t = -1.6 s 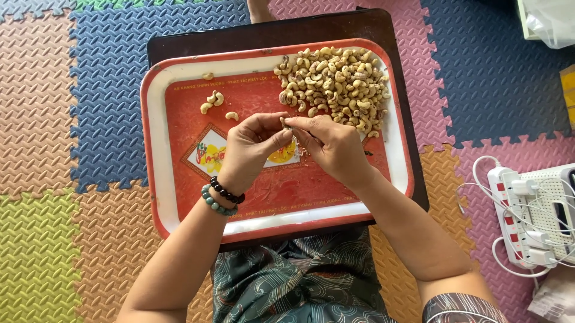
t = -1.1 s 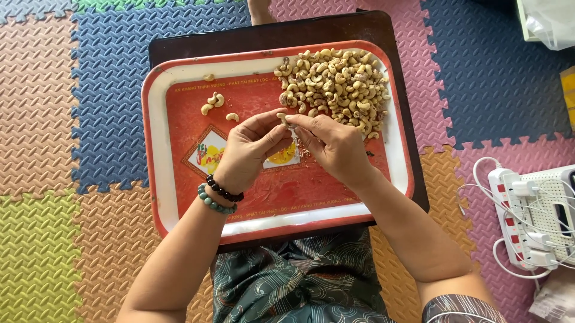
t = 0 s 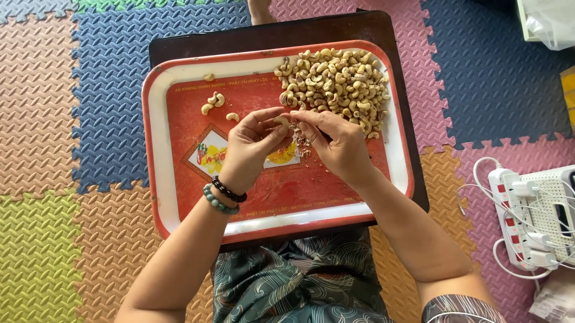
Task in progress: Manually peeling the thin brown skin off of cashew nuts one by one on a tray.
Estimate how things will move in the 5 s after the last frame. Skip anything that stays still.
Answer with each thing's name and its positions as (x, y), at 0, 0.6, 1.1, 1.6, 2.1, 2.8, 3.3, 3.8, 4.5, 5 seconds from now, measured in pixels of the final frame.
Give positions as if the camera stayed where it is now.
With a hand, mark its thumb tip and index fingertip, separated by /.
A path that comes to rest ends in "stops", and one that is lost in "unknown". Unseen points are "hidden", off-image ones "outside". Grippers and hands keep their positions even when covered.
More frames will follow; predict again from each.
cashew nut: (281, 120) (286, 126) (279, 126) (283, 127) (285, 129) (286, 130) (287, 130) (288, 132) (282, 129) (285, 119)
left hand: (284, 128)/(279, 110) (283, 130)/(285, 120) (275, 125)/(277, 110) (275, 126)/(276, 112) (277, 127)/(279, 116) (277, 126)/(279, 115) (280, 130)/(284, 121) (279, 128)/(283, 118) (275, 128)/(281, 117) (280, 128)/(279, 113)
right hand: (300, 124)/(292, 114) (299, 126)/(290, 111) (296, 132)/(287, 125) (294, 134)/(285, 119) (296, 131)/(283, 120) (294, 135)/(285, 120) (299, 132)/(284, 119) (296, 132)/(286, 122) (296, 135)/(288, 123) (301, 128)/(293, 113)

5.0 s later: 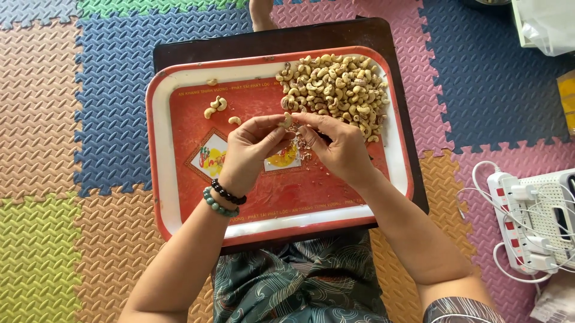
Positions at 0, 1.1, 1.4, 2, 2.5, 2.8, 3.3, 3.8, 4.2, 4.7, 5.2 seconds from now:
small dark-handled peeling knife: (324, 137) (342, 128) (339, 121) (327, 136) (322, 136) (322, 138) (323, 137) stops
cashew nut: (286, 120) (275, 114) (251, 100) (206, 74) stops
left hand: (281, 129)/(281, 115) (264, 114)/(269, 117) (242, 105)/(221, 87) (291, 131)/(291, 116) (288, 126)/(285, 111) (289, 127)/(286, 114) (290, 128)/(287, 115) (290, 127)/(288, 114) (290, 127)/(288, 114) (288, 123)/(289, 110) (285, 124)/(286, 108)
right hand: (302, 129)/(294, 114) (320, 111)/(316, 90) (324, 108)/(324, 79) (302, 123)/(293, 102) (297, 129)/(290, 110) (299, 127)/(289, 117) (298, 124)/(289, 117) (299, 122)/(290, 115) (300, 123)/(291, 116) (301, 121)/(292, 113) (298, 123)/(291, 107)

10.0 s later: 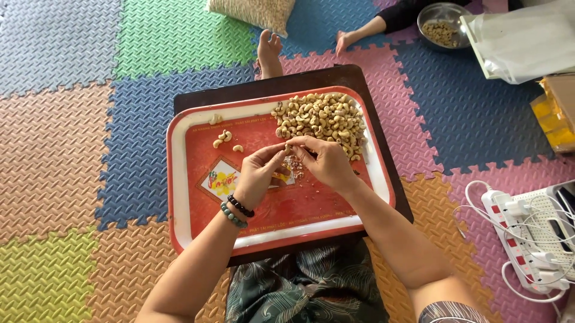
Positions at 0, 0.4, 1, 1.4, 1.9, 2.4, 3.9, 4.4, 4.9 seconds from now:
small dark-handled peeling knife: (314, 154) (315, 153) (335, 142) (294, 140) (303, 148) (302, 150) (302, 150) (306, 151) (309, 150)
cashew nut: (287, 147) (288, 146) (256, 130) (235, 119) stops
left hand: (282, 152)/(284, 145) (281, 150)/(284, 144) (242, 132)/(236, 113) (274, 144)/(274, 130) (275, 150)/(271, 130) (272, 146)/(272, 131) (271, 145)/(274, 134) stops
right hand: (294, 150)/(287, 144) (295, 147)/(287, 140) (301, 132)/(289, 116) (279, 140)/(272, 116) (283, 143)/(276, 133) (282, 145)/(275, 136) (283, 145)/(275, 134) (285, 141)/(279, 136) (284, 141)/(279, 137)

